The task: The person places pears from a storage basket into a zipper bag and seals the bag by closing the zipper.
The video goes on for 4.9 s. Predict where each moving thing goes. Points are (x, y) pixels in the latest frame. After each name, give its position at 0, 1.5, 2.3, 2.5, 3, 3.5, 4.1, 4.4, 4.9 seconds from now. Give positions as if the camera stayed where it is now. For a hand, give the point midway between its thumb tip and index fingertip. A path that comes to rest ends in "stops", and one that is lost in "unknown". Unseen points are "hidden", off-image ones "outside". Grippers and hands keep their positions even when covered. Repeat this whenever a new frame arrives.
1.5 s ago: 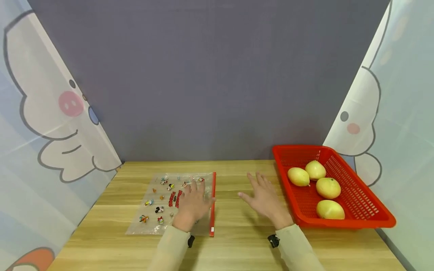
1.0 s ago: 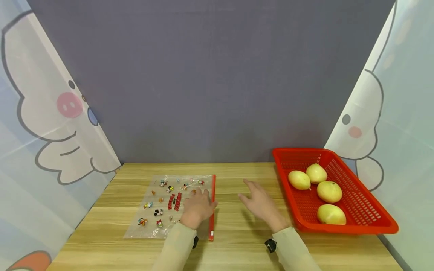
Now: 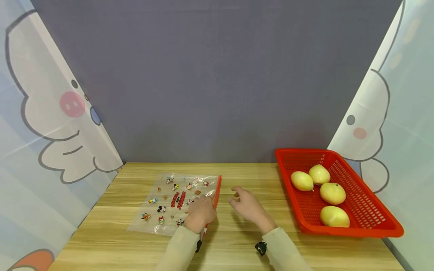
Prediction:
clear cartoon-print zipper bag with red seal: (178, 203) (190, 202) (209, 198) (209, 197) (213, 197) stops
left hand: (209, 213) (221, 199) (207, 186) (201, 183) (207, 186) (200, 190) (206, 194) (206, 190) (200, 186)
right hand: (229, 197) (230, 200) (239, 198) (241, 197) (245, 194) (251, 191) (247, 188) (244, 189) (248, 190)

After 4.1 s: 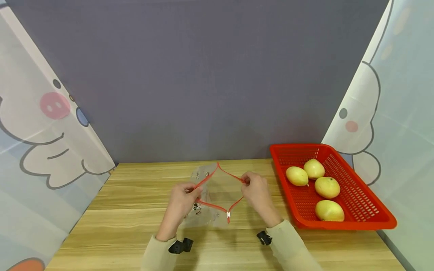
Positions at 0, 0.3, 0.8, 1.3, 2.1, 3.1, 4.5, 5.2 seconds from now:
left hand: (201, 194) (200, 189) (194, 186) (201, 188) (205, 187) stops
right hand: (242, 186) (239, 187) (244, 187) (244, 189) (255, 193) (291, 170) (316, 195) (315, 214)

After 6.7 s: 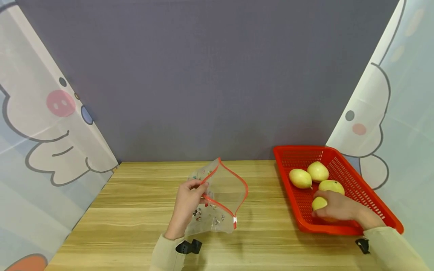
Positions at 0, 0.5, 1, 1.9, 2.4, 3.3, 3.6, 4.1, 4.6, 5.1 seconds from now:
yellow pear: (323, 207) (320, 198) (317, 190) (300, 181) (285, 175) (257, 179) (251, 181) (244, 185) (240, 187) (239, 188)
right hand: (317, 212) (314, 200) (310, 193) (292, 183) (276, 176) (248, 180) (241, 181) (233, 186) (230, 189) (230, 190)

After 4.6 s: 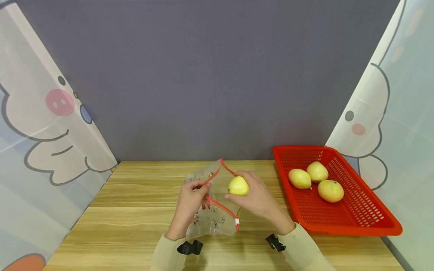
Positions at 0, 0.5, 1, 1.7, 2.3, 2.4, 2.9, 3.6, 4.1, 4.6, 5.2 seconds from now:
yellow pear: (239, 187) (238, 187) (236, 188) (235, 189) (224, 211) (214, 211) (213, 202) (209, 201) (206, 196) (208, 198) (209, 199)
left hand: (210, 189) (210, 188) (211, 188) (211, 188) (211, 188) (210, 188) (209, 186) (203, 174) (209, 174) (213, 176) (212, 179)
right hand: (229, 189) (229, 190) (227, 190) (227, 191) (230, 192) (233, 191) (235, 186) (236, 179) (239, 174) (253, 171) (270, 167)

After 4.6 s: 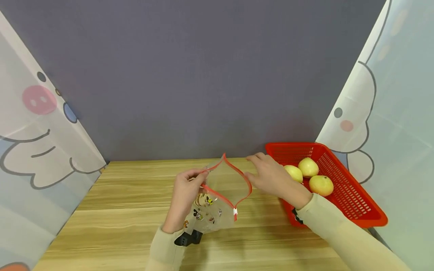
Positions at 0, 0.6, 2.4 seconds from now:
right hand: (247, 168) (264, 164) unknown

